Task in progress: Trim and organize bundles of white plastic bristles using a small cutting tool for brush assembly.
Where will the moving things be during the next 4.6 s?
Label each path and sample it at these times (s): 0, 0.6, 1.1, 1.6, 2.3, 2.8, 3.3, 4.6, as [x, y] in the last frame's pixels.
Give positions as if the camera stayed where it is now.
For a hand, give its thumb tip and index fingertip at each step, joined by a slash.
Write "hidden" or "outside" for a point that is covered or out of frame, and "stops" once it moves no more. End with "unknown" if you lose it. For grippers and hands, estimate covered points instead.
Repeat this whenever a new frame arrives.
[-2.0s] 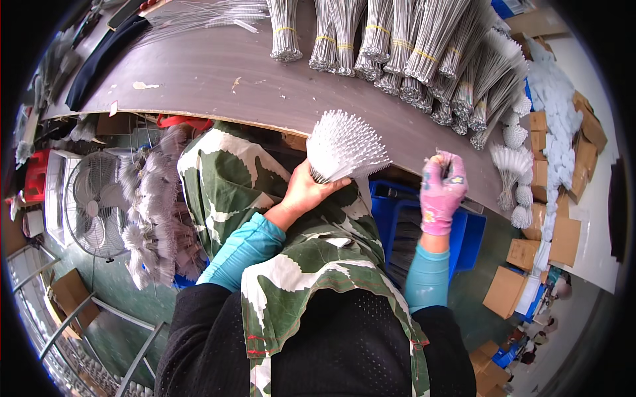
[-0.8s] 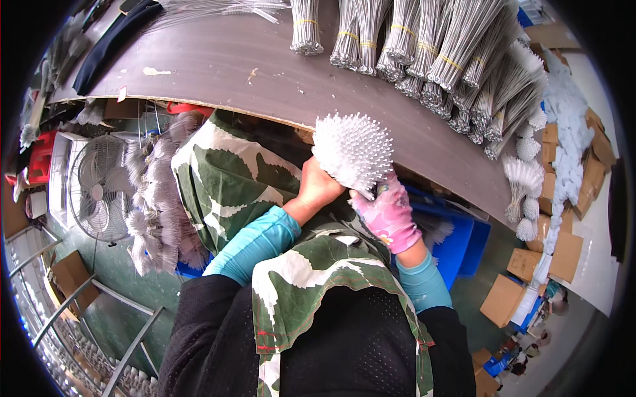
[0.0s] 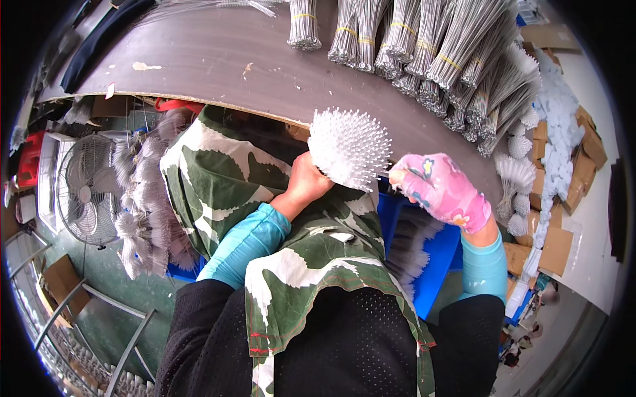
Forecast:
small thread snips: [386, 176] [383, 180] [385, 180] [382, 183] [379, 180] [379, 182] [386, 177] [377, 189]
left hand: [341, 168]/[338, 155] [340, 169]/[336, 155] [339, 170]/[336, 153] [339, 169]/[335, 150] [338, 169]/[333, 146] [340, 170]/[332, 147] [338, 170]/[330, 149] [338, 168]/[324, 150]
right hand: [397, 174]/[400, 182] [389, 177]/[399, 176] [390, 174]/[405, 191] [385, 176]/[400, 192] [385, 174]/[401, 179] [386, 178]/[397, 173] [387, 170]/[406, 184] [379, 180]/[395, 189]

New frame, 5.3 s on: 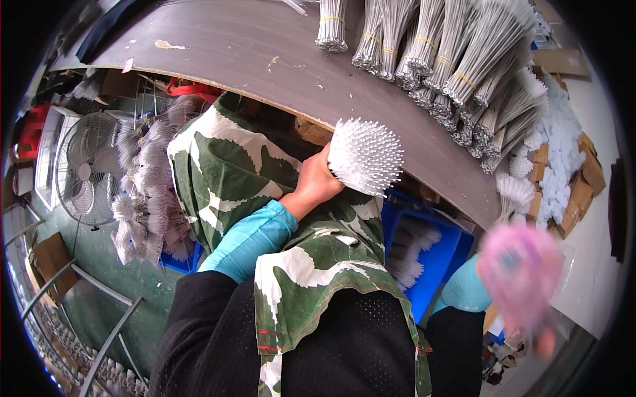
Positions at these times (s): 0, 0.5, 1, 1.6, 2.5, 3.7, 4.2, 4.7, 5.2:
bundle of white-tipped wire brushes: [365, 157] [359, 157] [354, 158] [371, 149] [347, 150] [353, 151] stops
small thread snips: hidden hidden hidden hidden [393, 190] [366, 198] [367, 197] [369, 198] [375, 200]
left hand: [350, 173]/[346, 151] [353, 173]/[349, 152] [348, 169]/[345, 154] [361, 178]/[364, 155] [332, 155]/[335, 148] [340, 163]/[336, 148] [341, 163]/[335, 148] [341, 161]/[334, 147] [342, 161]/[336, 141]
right hand: [548, 322]/[524, 310] [555, 356]/[554, 352] [550, 361]/[550, 355] [370, 194]/[405, 140] [375, 195]/[386, 169] [372, 192]/[362, 209] [375, 192]/[362, 210] [379, 191]/[364, 210] [383, 192]/[368, 210]

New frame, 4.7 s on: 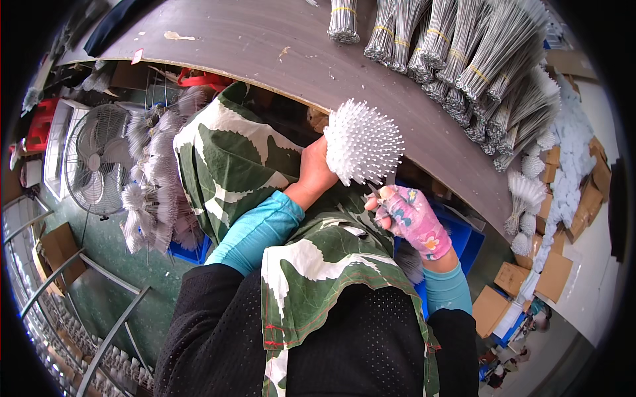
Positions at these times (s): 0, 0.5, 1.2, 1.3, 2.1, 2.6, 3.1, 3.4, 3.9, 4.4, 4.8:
small thread snips: [377, 192] [382, 194] [383, 202] [383, 200] [383, 199] [424, 197] [430, 187] [402, 166] [390, 163] [386, 144] [384, 145]
right hand: [387, 184]/[371, 203] [391, 186]/[375, 204] [380, 206]/[376, 182] [379, 199]/[376, 177] [377, 192]/[378, 174] [404, 188]/[411, 176] [446, 163]/[409, 170] [409, 163]/[401, 169] [393, 157]/[393, 166] [384, 142]/[398, 150] [382, 139]/[396, 143]

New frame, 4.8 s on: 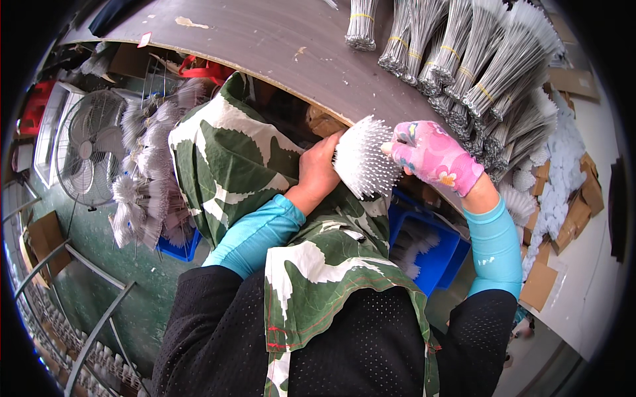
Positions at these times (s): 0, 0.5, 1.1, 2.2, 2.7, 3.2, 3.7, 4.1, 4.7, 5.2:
bundle of white-tipped wire brushes: [365, 159] [367, 155] [364, 148] [388, 155] [360, 125] [348, 124] stops
small thread snips: [390, 153] [413, 145] [426, 134] [426, 118] [425, 149] [423, 178] [418, 163] [415, 158] [399, 158] [377, 193]
single thin wire brush: hidden hidden hidden hidden [479, 88] [389, 169] [372, 171] [362, 168] [380, 169] [357, 185]
left hand: [348, 157]/[345, 134] [352, 157]/[346, 136] [359, 165]/[359, 141] [374, 215]/[390, 171] [367, 157]/[360, 134] [300, 117]/[309, 102] [364, 171]/[372, 184] [354, 167]/[360, 170] [377, 179]/[384, 164] [358, 184]/[362, 182]
right hand: [388, 147]/[401, 152] [419, 142]/[414, 155] [421, 143]/[410, 135] [425, 135]/[418, 117] [565, 99]/[556, 94] [432, 154]/[428, 147] [402, 160]/[388, 153] [399, 155]/[384, 150] [398, 163]/[388, 149] [385, 181]/[367, 202]

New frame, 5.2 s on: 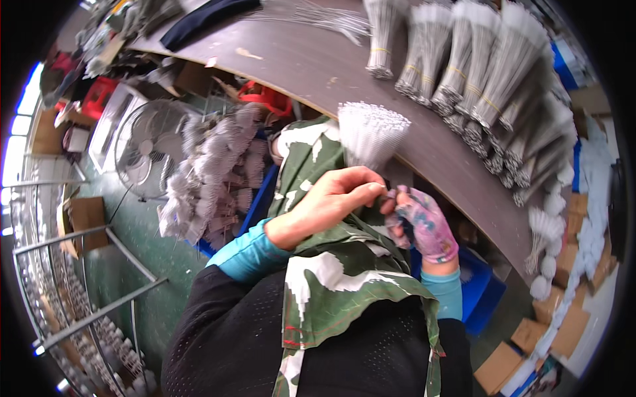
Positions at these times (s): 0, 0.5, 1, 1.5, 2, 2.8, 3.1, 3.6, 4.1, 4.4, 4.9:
small thread snips: [396, 201] [400, 220] hidden hidden hidden [396, 217] [391, 220] [402, 212] [412, 205] [398, 215] [394, 211]
single thin wire brush: [378, 193] [329, 207] [316, 211] [307, 204] [298, 197] [354, 207] [356, 209] [351, 234] [323, 210] stops
left hand: [377, 191]/[383, 192] [390, 201]/[391, 203] [391, 205]/[387, 206] [396, 200]/[389, 198] [386, 199]/[382, 194] [378, 197]/[382, 204] [380, 200]/[384, 207] [384, 232]/[383, 243] [378, 212]/[381, 208] [377, 199]/[386, 200] [377, 206]/[386, 203]
right hand: [402, 190]/[388, 210] [402, 204]/[396, 217] [433, 196]/[422, 203] [413, 196]/[411, 186] [422, 179]/[423, 197] [394, 211]/[382, 228] [393, 222]/[376, 222] [437, 203]/[426, 206] [408, 202]/[398, 204] [402, 210]/[387, 224] [391, 209]/[380, 225]

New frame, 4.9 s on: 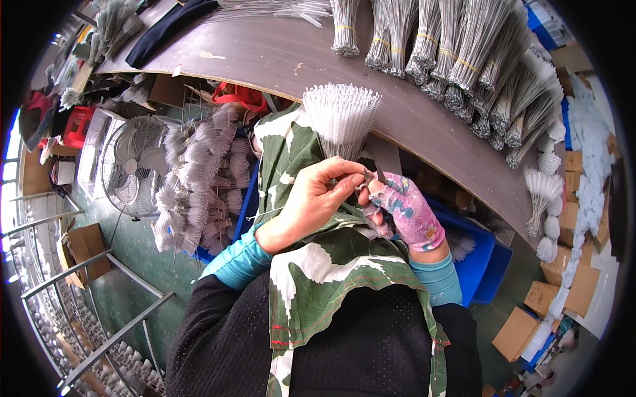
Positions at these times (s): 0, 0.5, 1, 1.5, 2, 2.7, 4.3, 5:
bundle of white-tipped wire brushes: [342, 120] [342, 120] [342, 120] [342, 120] [342, 120] [342, 120] [337, 124] [367, 136]
small thread snips: [377, 183] [464, 160] [396, 181] [375, 188] [381, 190] [433, 159] [376, 147] hidden
single thin wire brush: [308, 195] [290, 195] [310, 199] [310, 203] [315, 203] [306, 189] hidden hidden
left hand: [359, 180]/[368, 175] [336, 182]/[344, 178] [355, 180]/[363, 173] [358, 189]/[361, 183] [361, 190]/[363, 188] [344, 177]/[350, 184] [318, 143]/[302, 117] [368, 160]/[365, 126]
right hand: [373, 181]/[365, 199] [474, 153]/[463, 164] [394, 175]/[382, 196] [370, 188]/[364, 205] [376, 193]/[368, 206] [424, 157]/[413, 155] [362, 148]/[357, 136] [381, 155]/[372, 144]

